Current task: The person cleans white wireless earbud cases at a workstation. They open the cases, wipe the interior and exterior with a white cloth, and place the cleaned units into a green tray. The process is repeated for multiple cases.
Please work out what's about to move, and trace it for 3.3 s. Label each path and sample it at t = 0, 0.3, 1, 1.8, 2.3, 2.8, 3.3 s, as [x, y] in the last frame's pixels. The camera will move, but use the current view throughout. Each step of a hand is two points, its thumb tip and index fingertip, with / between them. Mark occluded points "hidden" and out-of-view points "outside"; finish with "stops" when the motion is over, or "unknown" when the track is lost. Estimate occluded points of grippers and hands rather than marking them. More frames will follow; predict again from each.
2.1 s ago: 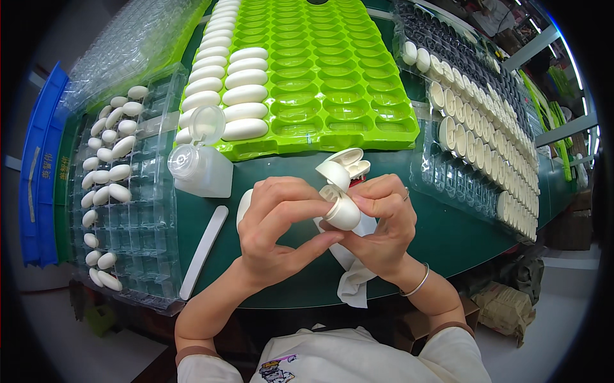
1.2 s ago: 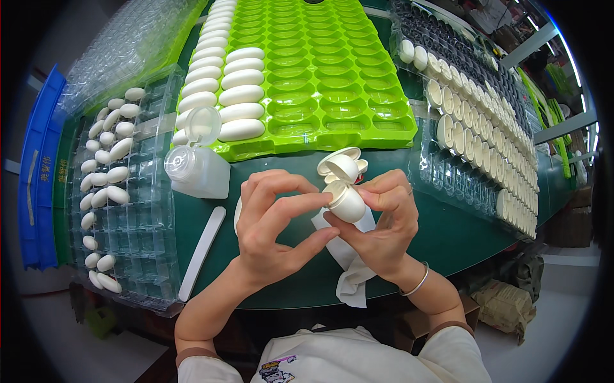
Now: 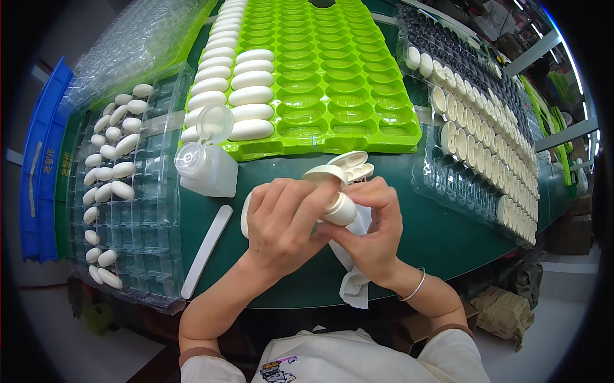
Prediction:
white hinged earbud case: [333, 196] [322, 191] [344, 211] [301, 188] [348, 202] [340, 193] [328, 195]
left hand: [338, 215]/[332, 183] [349, 228]/[318, 183] [364, 239]/[330, 218] [334, 210]/[307, 204] [342, 236]/[289, 192] [341, 233]/[312, 159] [333, 209]/[329, 162]
right hand: [323, 226]/[353, 192] [366, 191]/[347, 175] [389, 164]/[348, 193] [337, 199]/[338, 177] [337, 236]/[359, 188] [348, 217]/[344, 172] [339, 198]/[337, 198]

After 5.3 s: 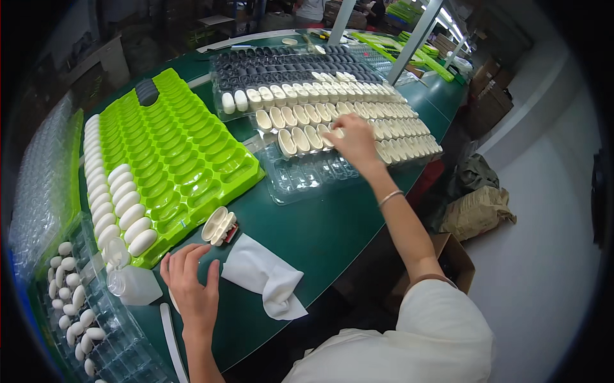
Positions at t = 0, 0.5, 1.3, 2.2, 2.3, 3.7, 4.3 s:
hollow white case bottom shell: [334, 136] [269, 192] [205, 260] [207, 281] [206, 281] [203, 243] [207, 259]
left hand: [217, 266]/[209, 250] [220, 262]/[198, 239] [165, 264]/[198, 269] [206, 289]/[187, 267] [206, 291]/[185, 268] [181, 250]/[198, 238] [104, 339]/[100, 327]
right hand: [326, 136]/[336, 129] [283, 203]/[286, 188] [218, 275]/[209, 249] [222, 286]/[212, 261] [223, 288]/[214, 262] [213, 246]/[205, 215] [213, 265]/[196, 237]

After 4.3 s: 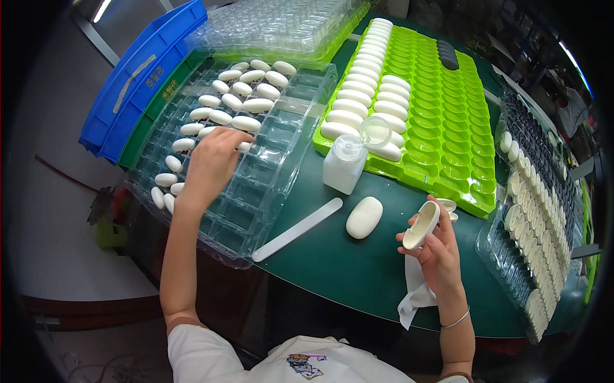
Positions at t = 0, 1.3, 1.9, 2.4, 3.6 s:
hollow white case bottom shell: [421, 225] [456, 241] [456, 250] [452, 242] [448, 274]
white case lid with inner assembly: [240, 146] [429, 227] [428, 233] [429, 224] [430, 252]
left hand: [244, 155]/[255, 144] [417, 261]/[436, 201] [415, 262]/[442, 210] [382, 209]/[388, 193] [427, 262]/[440, 227]
right hand: [427, 236]/[427, 201] [434, 241]/[441, 239] [424, 251]/[439, 243] [430, 238]/[439, 229] [413, 263]/[440, 251]

